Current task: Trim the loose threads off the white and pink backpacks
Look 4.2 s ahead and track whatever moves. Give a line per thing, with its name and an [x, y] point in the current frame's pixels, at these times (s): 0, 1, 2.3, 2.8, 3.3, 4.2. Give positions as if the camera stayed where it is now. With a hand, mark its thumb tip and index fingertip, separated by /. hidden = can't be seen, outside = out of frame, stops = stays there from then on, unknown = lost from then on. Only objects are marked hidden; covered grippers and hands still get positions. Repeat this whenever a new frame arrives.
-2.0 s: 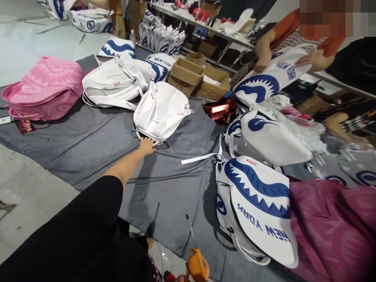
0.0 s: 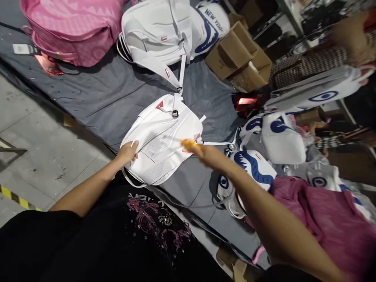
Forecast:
white shark-print backpack: [162, 141] [171, 145] [169, 141] [170, 138] [174, 138] hidden
orange thread-burning tool: [189, 145] [225, 167] hidden [168, 179] [166, 194] [177, 191]
left hand: [138, 142]/[138, 150] [157, 156]/[156, 158] [139, 137]/[148, 142] [142, 140]/[150, 145] [138, 138]/[144, 147] unknown
right hand: [191, 145]/[193, 153] [228, 172]/[225, 178] unknown

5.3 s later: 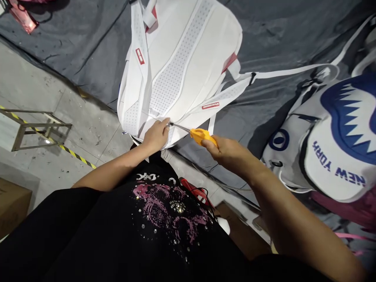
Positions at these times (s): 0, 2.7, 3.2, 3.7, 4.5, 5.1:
white shark-print backpack: [179, 67] [165, 87] [165, 87] [165, 87] [165, 87] [170, 68]
orange thread-burning tool: [202, 137] hidden [236, 193] [260, 231] [149, 147] [155, 138]
green marker pen: hidden hidden hidden [278, 238] [179, 110] [195, 125]

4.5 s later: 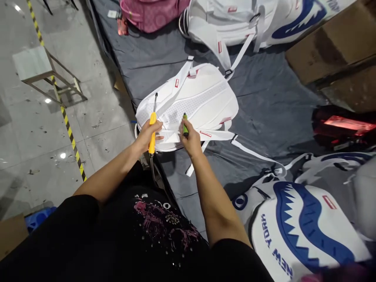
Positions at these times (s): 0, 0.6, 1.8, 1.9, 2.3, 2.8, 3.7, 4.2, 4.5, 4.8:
green marker pen: [185, 125] [190, 141] [182, 140] stops
left hand: [162, 125]/[157, 126] [169, 128]/[167, 129] stops
right hand: [181, 134]/[180, 124] [186, 136]/[186, 137] [177, 134]/[178, 136] stops

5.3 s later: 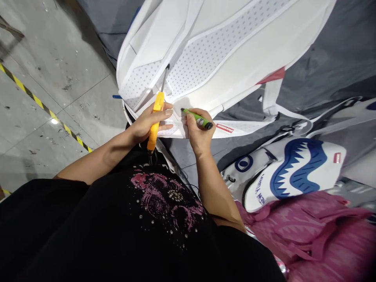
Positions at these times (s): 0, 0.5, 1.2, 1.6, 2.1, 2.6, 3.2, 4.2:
white shark-print backpack: [219, 41] [218, 43] [219, 43] [221, 43] [221, 44] [223, 45] [220, 50] [222, 48]

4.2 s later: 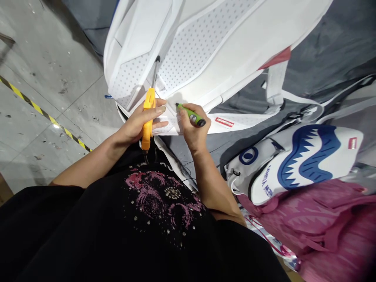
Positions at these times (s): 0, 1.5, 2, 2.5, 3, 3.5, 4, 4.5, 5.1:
white shark-print backpack: [209, 33] [287, 199] [287, 199] [287, 199] [287, 199] [180, 46] [187, 43] [193, 40] [197, 31]
orange thread-burning tool: [149, 116] hidden hidden [247, 243] [266, 211] [224, 150] [220, 141] [219, 137] [216, 138]
right hand: [182, 109]/[182, 107] [269, 272]/[260, 262] unknown

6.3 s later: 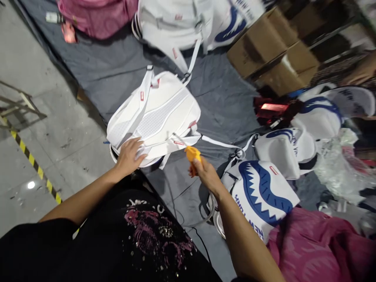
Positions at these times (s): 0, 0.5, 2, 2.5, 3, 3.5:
white shark-print backpack: [154, 119] [157, 121] [171, 107] [170, 110] [168, 115] [177, 112]
orange thread-burning tool: [193, 156] [185, 164] [148, 183] [134, 170] [136, 177] [165, 190]
left hand: [144, 151]/[143, 141] [121, 116]/[123, 119] [144, 104]/[148, 115] [142, 149]/[158, 149] [153, 148]/[171, 144] [141, 140]/[146, 125]
right hand: [194, 153]/[192, 158] [188, 169]/[184, 177] [142, 182]/[142, 183] [129, 172]/[130, 171] [131, 180]/[130, 179] [158, 195]/[158, 187]

